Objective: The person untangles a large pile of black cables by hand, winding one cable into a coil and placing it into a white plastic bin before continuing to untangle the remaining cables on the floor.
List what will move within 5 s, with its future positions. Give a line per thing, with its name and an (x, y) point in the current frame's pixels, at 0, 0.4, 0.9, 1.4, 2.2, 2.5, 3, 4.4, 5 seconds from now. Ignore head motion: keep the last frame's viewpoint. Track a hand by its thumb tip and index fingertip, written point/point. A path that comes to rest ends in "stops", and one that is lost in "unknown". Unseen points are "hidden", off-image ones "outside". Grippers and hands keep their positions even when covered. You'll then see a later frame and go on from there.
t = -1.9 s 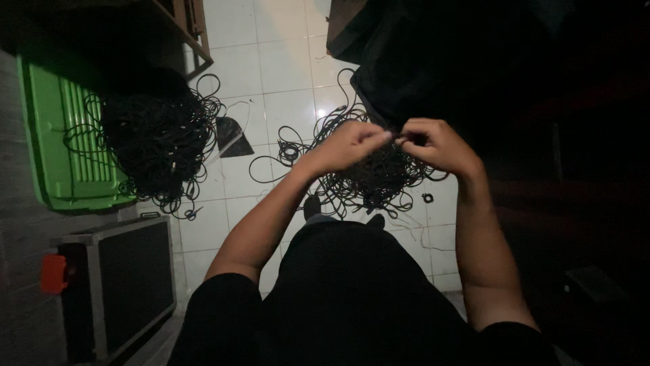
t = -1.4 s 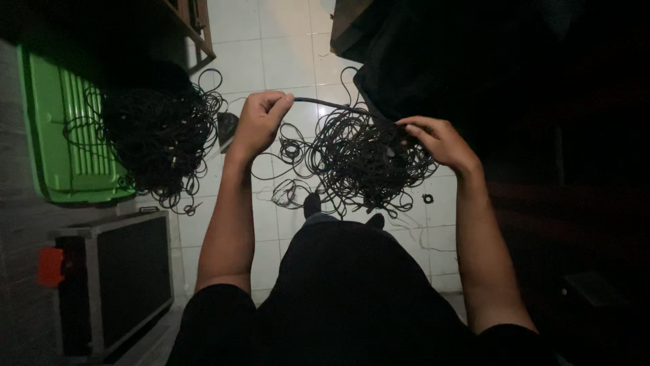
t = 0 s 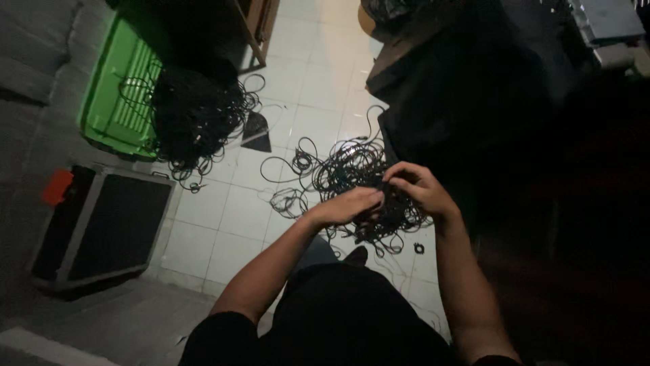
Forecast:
black cable: (380, 199) (326, 154) (378, 183) (314, 154) (346, 181) (301, 128) (356, 180) (302, 125) (359, 177)
left hand: (383, 192)/(379, 210) (314, 120)/(326, 135) (380, 182)/(375, 199) (300, 129)/(308, 138) (355, 157)/(354, 174) (307, 115)/(318, 130) (364, 156)/(367, 175) (322, 120)/(327, 125) (365, 153)/(373, 168)
right hand: (393, 181)/(388, 178) (371, 199)/(364, 202) (410, 183)/(408, 174) (372, 201)/(370, 194) (396, 178)/(391, 175) (384, 210)/(382, 206) (398, 166)/(393, 167) (386, 211)/(383, 208) (401, 169)/(396, 166)

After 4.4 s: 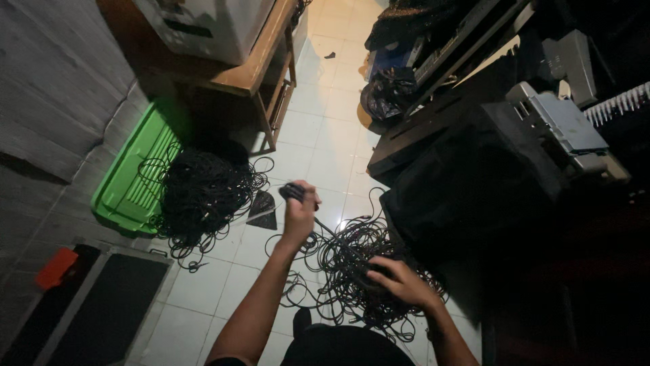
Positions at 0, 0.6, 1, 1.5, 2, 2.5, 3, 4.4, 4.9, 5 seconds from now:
black cable: (295, 193) (344, 241) (302, 195) (352, 248) (297, 194) (308, 204) (342, 246) (338, 256) (312, 204) (339, 225)
left hand: (313, 189)/(317, 194) (351, 219)/(358, 233) (323, 194)/(321, 217) (365, 247)/(365, 256) (312, 188)/(313, 193) (313, 194)/(322, 207) (360, 230)/(359, 243) (347, 240)/(343, 257) (339, 210)/(328, 223) (359, 231)/(342, 249)
right hand: (370, 276)/(367, 272) (382, 236)/(377, 233) (374, 272)/(370, 263) (387, 231)/(380, 237) (361, 272)/(358, 265) (359, 277)/(355, 275) (371, 246)/(362, 251) (390, 226)/(384, 237) (375, 263)/(369, 257) (389, 245)/(383, 239)

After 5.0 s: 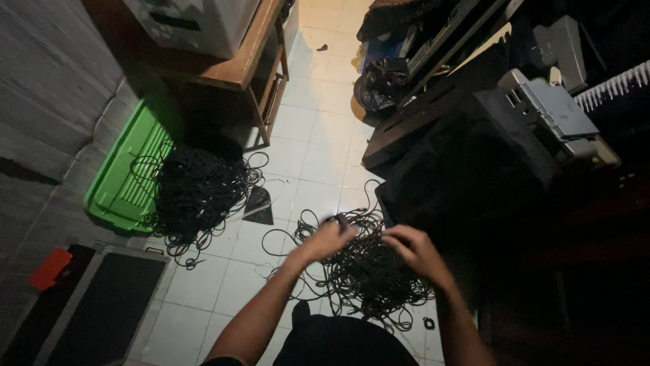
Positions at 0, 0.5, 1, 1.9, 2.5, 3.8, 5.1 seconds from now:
black cable: (336, 224) (318, 216) (321, 204) (314, 202) (348, 280) (347, 254) (340, 256)
left hand: (356, 230)/(340, 248) (313, 192)/(322, 204) (344, 205)/(342, 220) (315, 192)/(323, 195) (361, 277)/(361, 286) (351, 249)/(359, 260) (345, 252)/(355, 261)
right hand: (387, 244)/(381, 238) (360, 243)/(356, 236) (358, 266)/(355, 255) (360, 260)/(361, 252) (377, 244)/(377, 243) (375, 236)/(370, 225) (369, 239)/(364, 238)

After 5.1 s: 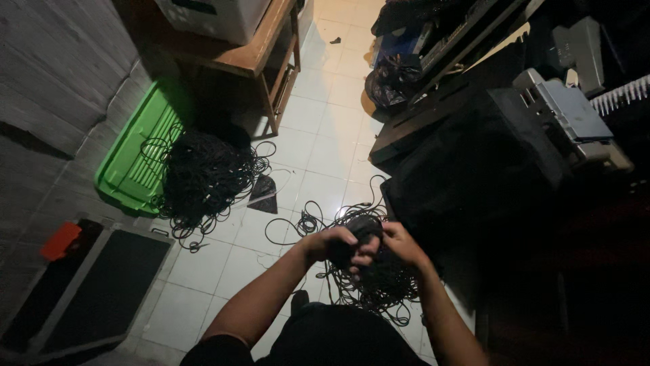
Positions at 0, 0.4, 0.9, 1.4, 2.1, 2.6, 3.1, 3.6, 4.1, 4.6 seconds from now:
black cable: (347, 247) (307, 187) (353, 237) (338, 218) (322, 194) (349, 250) (311, 187) (334, 222) (344, 248) (336, 245)
left hand: (353, 242)/(363, 252) (302, 172)/(315, 174) (373, 232)/(368, 257) (339, 209)/(353, 217) (349, 207)/(337, 213) (352, 245)/(362, 257) (338, 187)/(330, 180) (362, 249)/(334, 245) (358, 252)/(357, 258) (334, 245)/(342, 253)
right hand: (378, 233)/(372, 231) (358, 254)/(357, 241) (397, 237)/(395, 229) (369, 242)/(364, 243) (379, 250)/(377, 242) (381, 239)/(375, 235) (358, 260)/(360, 246) (391, 255)/(373, 236) (391, 242)/(378, 230) (392, 230)/(384, 224)

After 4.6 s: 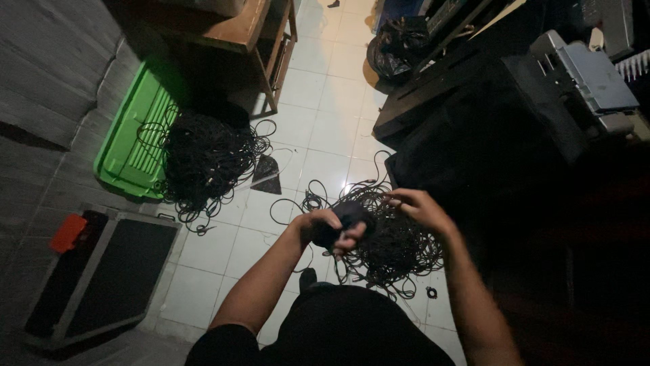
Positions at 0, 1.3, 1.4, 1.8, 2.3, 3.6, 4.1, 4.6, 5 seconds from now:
black cable: (340, 225) (355, 231) (357, 231) (357, 236) (320, 178) (321, 168) (357, 238) (311, 188) (301, 172)
left hand: (337, 226)/(346, 234) (371, 208)/(372, 237) (370, 208)/(372, 235) (363, 218)/(369, 240) (306, 158)/(324, 164) (334, 170)/(337, 162) (373, 231)/(375, 245) (290, 167)/(315, 174) (311, 156)/(314, 158)
right hand: (397, 207)/(388, 201) (410, 199)/(407, 201) (412, 197)/(411, 200) (397, 211)/(399, 207) (392, 213)/(377, 192) (373, 235)/(372, 228) (403, 218)/(400, 211) (371, 222)/(368, 218) (352, 245)/(351, 235)

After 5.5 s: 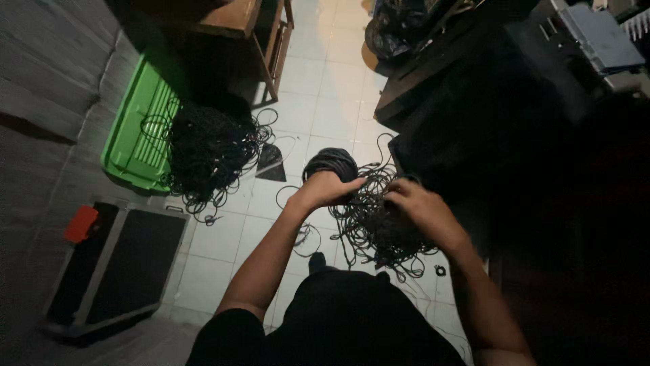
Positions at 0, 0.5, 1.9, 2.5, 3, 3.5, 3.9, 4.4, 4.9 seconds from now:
black cable: (330, 171) (357, 246) (335, 195) (332, 185) (335, 192) (307, 146) (385, 223) (371, 213) (341, 166)
left hand: (365, 183)/(344, 194) (374, 249)/(377, 265) (325, 181)/(344, 196) (360, 196)/(344, 203) (321, 184)/(344, 195) (332, 142)/(334, 147) (397, 208)/(406, 227) (373, 201)/(384, 215) (339, 153)/(351, 157)
right hand: (405, 208)/(386, 193) (416, 177)/(405, 166) (386, 193)/(379, 194) (393, 222)/(389, 213) (393, 183)/(390, 188) (390, 241)/(386, 236) (425, 188)/(422, 183) (394, 196)/(386, 197) (381, 217)/(380, 212)

